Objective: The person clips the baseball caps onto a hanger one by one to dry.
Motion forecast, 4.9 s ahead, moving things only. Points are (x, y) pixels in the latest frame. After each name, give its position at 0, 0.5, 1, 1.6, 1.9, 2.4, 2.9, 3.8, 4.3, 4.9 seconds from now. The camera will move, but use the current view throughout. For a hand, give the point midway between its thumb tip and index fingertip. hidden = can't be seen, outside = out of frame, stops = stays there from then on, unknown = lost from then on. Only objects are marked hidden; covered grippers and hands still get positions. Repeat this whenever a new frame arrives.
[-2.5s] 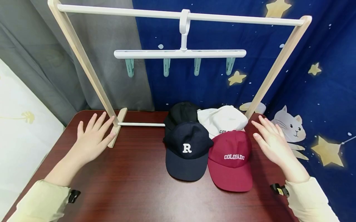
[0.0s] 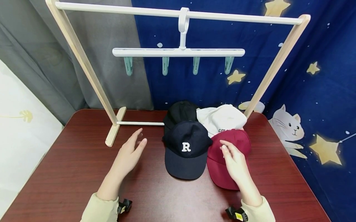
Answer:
left hand: (141, 134) (147, 136) (151, 139) (154, 140) (156, 141) (158, 144) (161, 145) (163, 147) stops
right hand: (218, 144) (213, 147) (210, 149) (207, 150) (205, 150) (203, 151) (202, 152) (201, 153) (199, 154) (198, 154)

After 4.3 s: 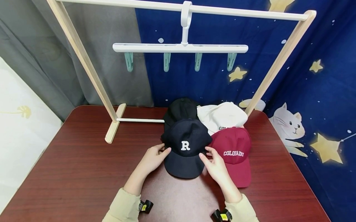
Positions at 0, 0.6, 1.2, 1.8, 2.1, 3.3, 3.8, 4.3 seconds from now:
navy baseball cap with white R: (185, 147) (184, 148) (183, 146) (184, 143) (184, 142) (183, 139) stops

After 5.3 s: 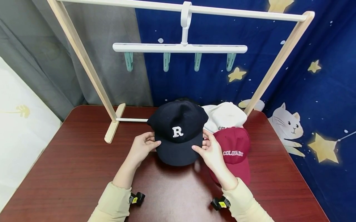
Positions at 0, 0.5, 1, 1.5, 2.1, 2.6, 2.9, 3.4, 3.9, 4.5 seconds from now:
navy baseball cap with white R: (178, 132) (177, 129) (173, 126) (169, 121) (166, 118) (165, 115) (164, 114) (163, 112) stops
left hand: (156, 139) (154, 135) (152, 133) (149, 130) (145, 126) (143, 125) (143, 124) (142, 123) stops
right hand: (195, 138) (193, 135) (190, 131) (187, 126) (184, 122) (183, 119) (183, 117) (182, 115) stops

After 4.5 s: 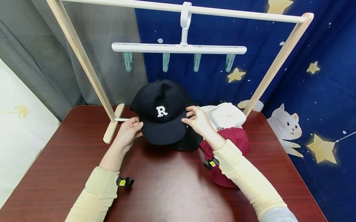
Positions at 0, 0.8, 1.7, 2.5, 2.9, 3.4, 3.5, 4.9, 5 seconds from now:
right hand: (181, 114) (182, 99) (176, 82) (173, 68) (170, 64) (168, 60) (168, 60) (163, 55) (162, 55)

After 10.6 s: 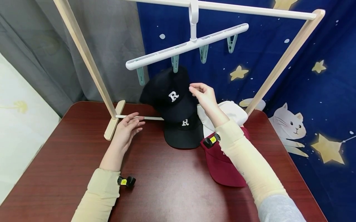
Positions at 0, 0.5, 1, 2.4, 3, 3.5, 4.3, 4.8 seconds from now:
left hand: (135, 116) (138, 118) (141, 122) (151, 128) (155, 129) (157, 130) stops
right hand: (186, 86) (193, 96) (197, 106) (197, 125) (194, 127) (194, 128) (192, 130) (191, 131)

